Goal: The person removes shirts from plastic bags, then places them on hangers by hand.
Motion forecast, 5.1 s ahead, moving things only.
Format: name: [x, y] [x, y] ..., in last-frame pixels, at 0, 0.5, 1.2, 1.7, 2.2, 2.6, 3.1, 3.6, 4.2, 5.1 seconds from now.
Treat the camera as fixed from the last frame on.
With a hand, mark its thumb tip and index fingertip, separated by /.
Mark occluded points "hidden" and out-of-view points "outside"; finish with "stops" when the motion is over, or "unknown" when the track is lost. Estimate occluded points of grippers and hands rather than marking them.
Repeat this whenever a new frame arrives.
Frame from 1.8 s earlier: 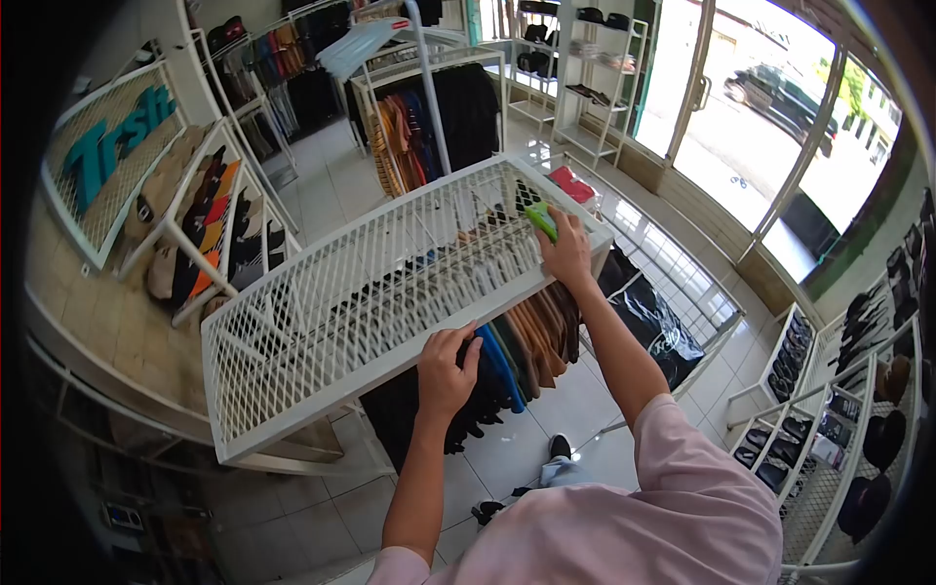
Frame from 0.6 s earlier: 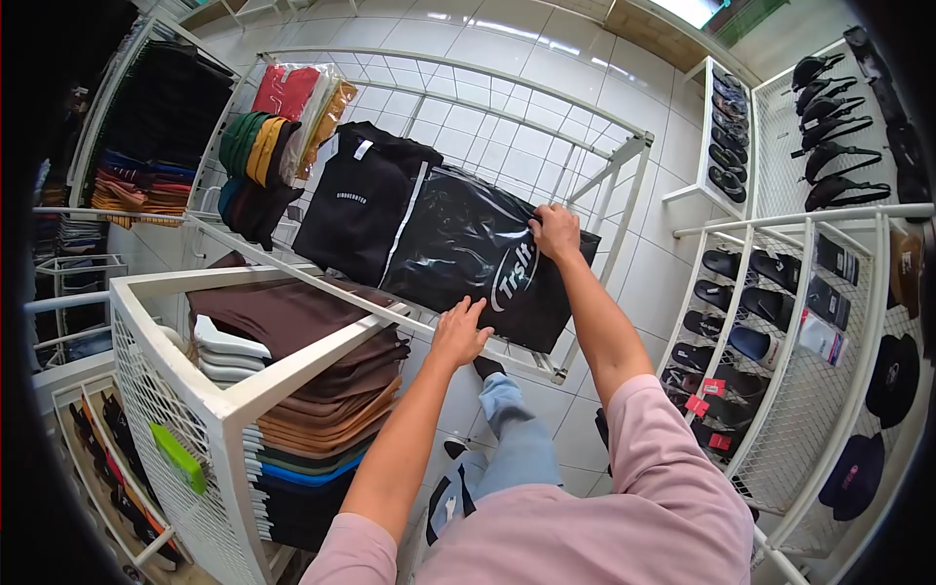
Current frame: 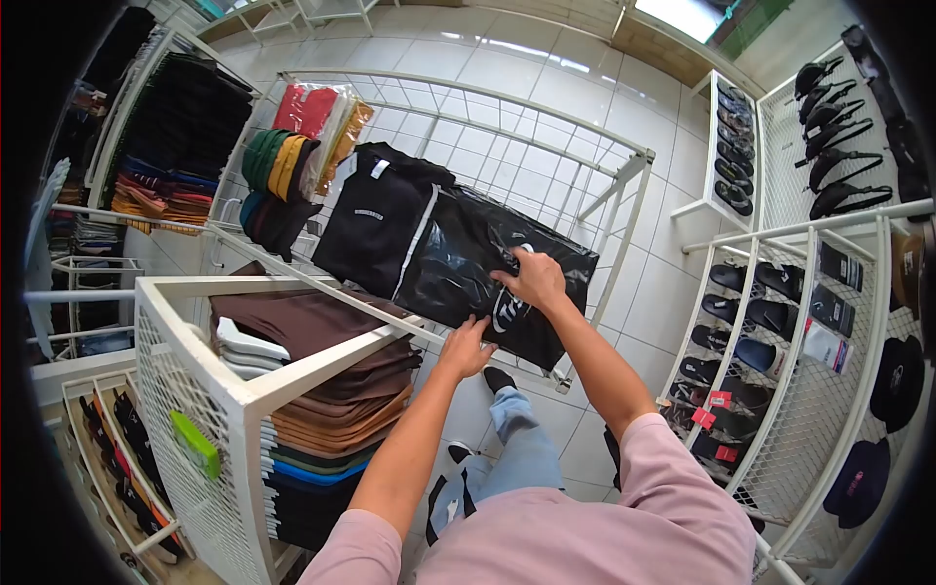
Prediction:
black plastic bag with white logo: [494, 272] [302, 350] outside [227, 553] [235, 535] [227, 567] [226, 546] [230, 552] [231, 550] outside
black T-shirt with green print: hidden hidden hidden hidden hidden hidden hidden hidden [202, 461] [206, 517]
left hand: [494, 347]/[486, 316] [371, 321]/[395, 297] outside/[211, 584] [200, 557]/[188, 552] outside outside outside outside outside outside
right hand: [502, 265]/[518, 259] [410, 442]/[420, 422] outside [232, 569]/[221, 545] [175, 509]/[161, 490] [178, 525]/[175, 505] [208, 520]/[201, 506] [209, 519]/[209, 511] [158, 473]/[149, 461] outside

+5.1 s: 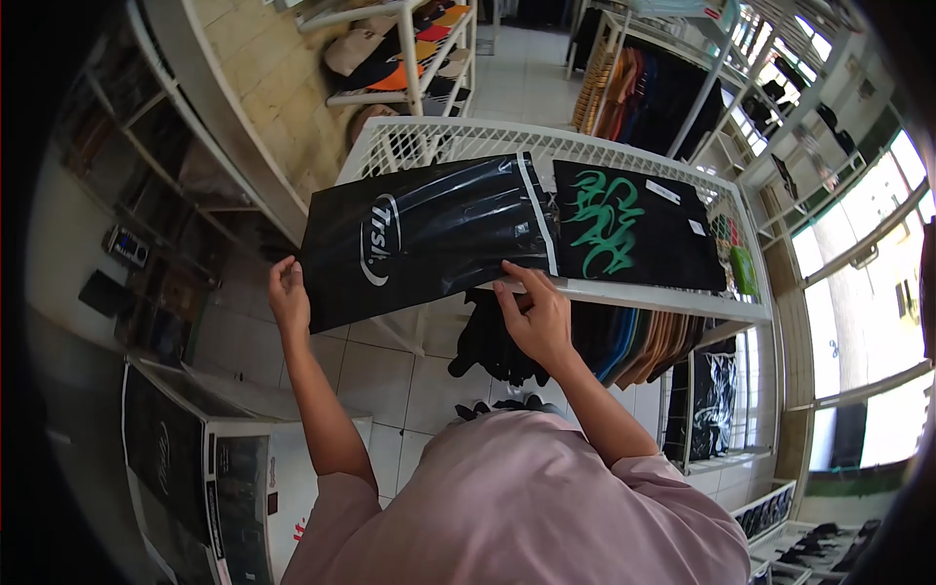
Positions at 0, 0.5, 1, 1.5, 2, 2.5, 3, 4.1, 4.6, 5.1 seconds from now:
black plastic bag with white logo: [429, 237] [423, 247] [487, 266] [491, 308] [436, 354] [206, 424] [143, 447] [149, 476] stops
left hand: [295, 262]/[291, 259] [400, 348]/[407, 343] [435, 355]/[446, 344] [432, 381]/[426, 358] [381, 371]/[374, 349] [178, 450]/[156, 419] [131, 476]/[128, 474] [157, 500]/[148, 490] [179, 498]/[170, 489] [191, 525]/[180, 523]
right hand: [495, 290]/[506, 271] [514, 158]/[537, 131] [564, 306]/[577, 265] [554, 329]/[547, 323] [506, 321]/[501, 329] [228, 360]/[229, 344] [121, 396]/[125, 390] [149, 465]/[143, 442] [176, 435]/[170, 405] [175, 431]/[173, 402]

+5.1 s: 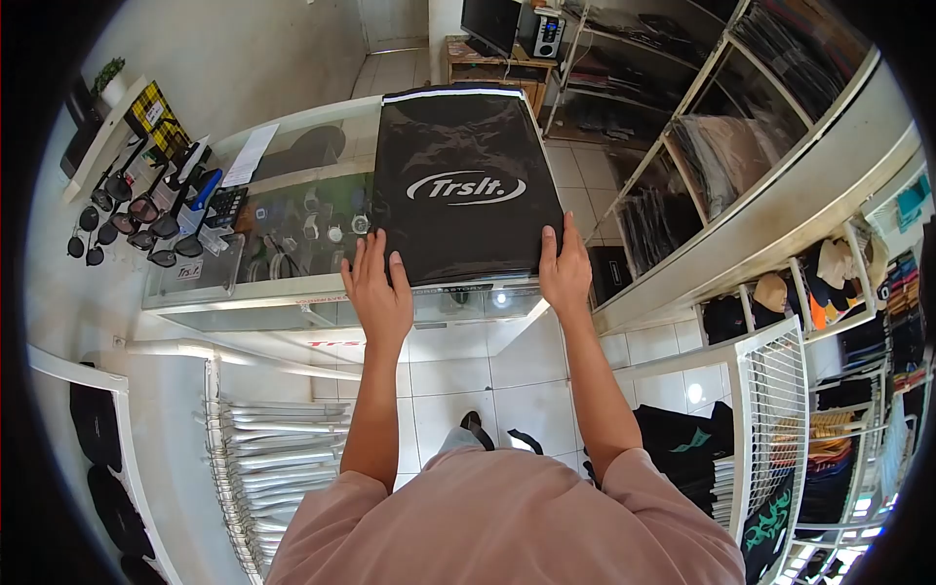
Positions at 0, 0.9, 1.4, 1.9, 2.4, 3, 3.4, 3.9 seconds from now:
black plastic bag with white logo: [464, 184] [553, 220] stops
black T-shirt with green print: [766, 529] [766, 529] [766, 529] [759, 546] [768, 523] [753, 514] [757, 515] [775, 492]
left hand: [397, 257]/[384, 232] [684, 461]/[688, 452] [771, 527]/[776, 523] [788, 489]/[793, 484] [763, 498]/[764, 493] [776, 487]/[785, 459] [788, 486]/[786, 480] [814, 457]/[803, 437]
right hand: [549, 229]/[571, 214] [714, 484]/[726, 477] [737, 563]/[743, 562] [739, 565]/[741, 564] [757, 555]/[762, 554] [765, 539]/[767, 542] [784, 531]/[782, 525] [800, 512]/[791, 512]

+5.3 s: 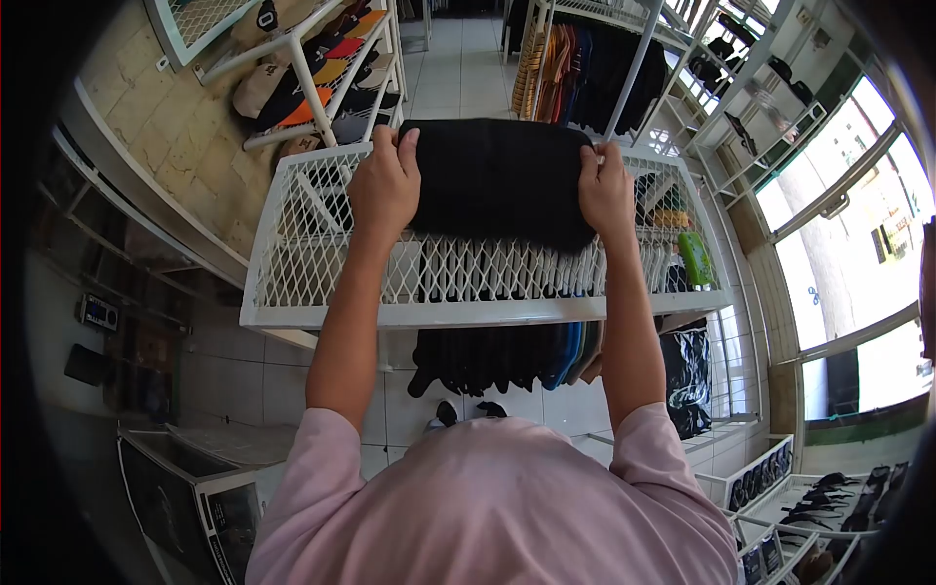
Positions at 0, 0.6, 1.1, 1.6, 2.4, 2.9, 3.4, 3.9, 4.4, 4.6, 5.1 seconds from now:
black T-shirt with green print: [494, 187] [491, 264] [497, 243] [503, 261] [515, 263] [475, 248] [478, 243] [511, 228] [514, 245] [519, 249] [513, 258]
left hand: [418, 139]/[400, 157] [431, 243]/[394, 213] [436, 258]/[401, 225] [438, 332]/[417, 278] [557, 180]/[544, 180] [438, 160]/[451, 165] [443, 158]/[452, 163] [462, 163]/[455, 162] [450, 223]/[444, 217] [428, 320]/[414, 337] [403, 327]/[405, 350]
right hand: [580, 150]/[590, 154] [573, 244]/[597, 226] [560, 264]/[585, 240] [568, 340]/[594, 306] [563, 328]/[579, 329] [515, 217]/[513, 214] [503, 145]/[500, 156] [600, 111]/[609, 114] [630, 210]/[634, 215] [602, 277]/[609, 291] [610, 263]/[611, 267]

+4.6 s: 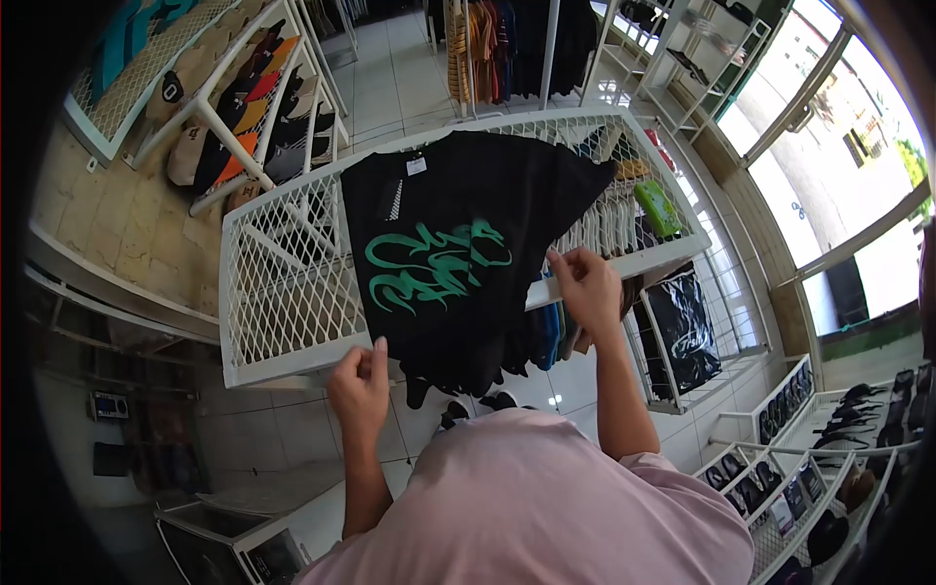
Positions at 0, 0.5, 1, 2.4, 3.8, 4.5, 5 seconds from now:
black T-shirt with green print: [453, 252] [451, 262] [451, 268] [508, 249] [441, 249] [431, 267] [435, 290]
left hand: [384, 344]/[377, 363] [363, 357]/[372, 377] [374, 372]/[377, 386] [452, 238]/[449, 225] [252, 174]/[242, 180] [402, 350]/[397, 365] [306, 392]/[313, 379]
right hand: [552, 256]/[565, 268] [558, 239]/[561, 242] [584, 249]/[593, 234] [504, 173]/[518, 175] [503, 171]/[517, 178] [586, 273]/[597, 267] [598, 264]/[601, 264]

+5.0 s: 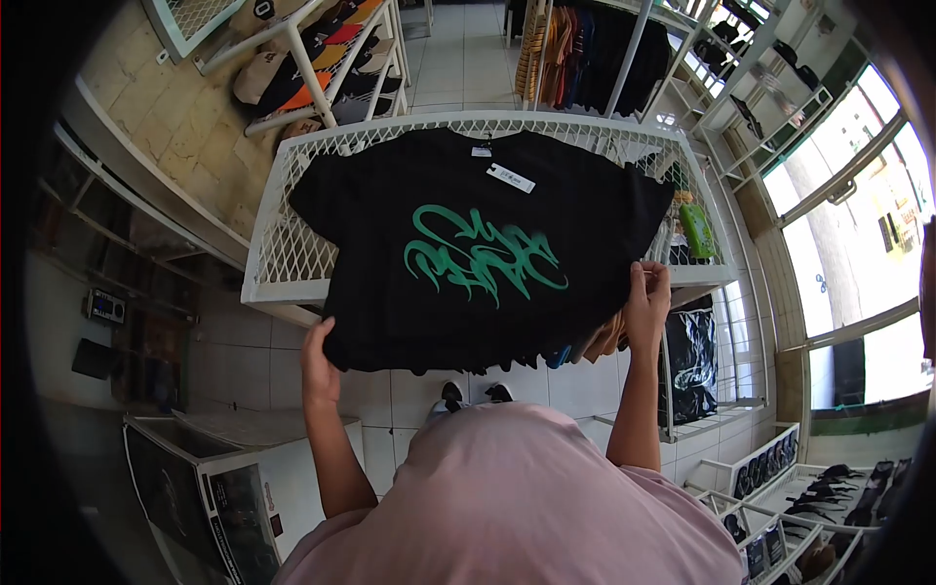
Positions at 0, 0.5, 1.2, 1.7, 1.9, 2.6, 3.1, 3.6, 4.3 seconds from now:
black T-shirt with green print: [486, 249] [488, 245] [480, 138] [477, 211] [480, 202] [483, 198] [480, 202] [486, 226] [475, 233]
left hand: [328, 320]/[337, 311] [357, 248]/[373, 235] [326, 54]/[328, 39] [367, 144]/[368, 153] [369, 148]/[371, 154] [365, 248]/[341, 218] [319, 245]/[328, 232] [336, 308]/[341, 293] [426, 400]/[411, 381]
right hand: [638, 264]/[640, 266] [628, 209]/[635, 192] [637, 45]/[650, 28] [587, 136]/[608, 126] [588, 145]/[605, 137] [619, 241]/[638, 217] [659, 250]/[664, 225] [630, 308]/[648, 273] [516, 381]/[506, 370]

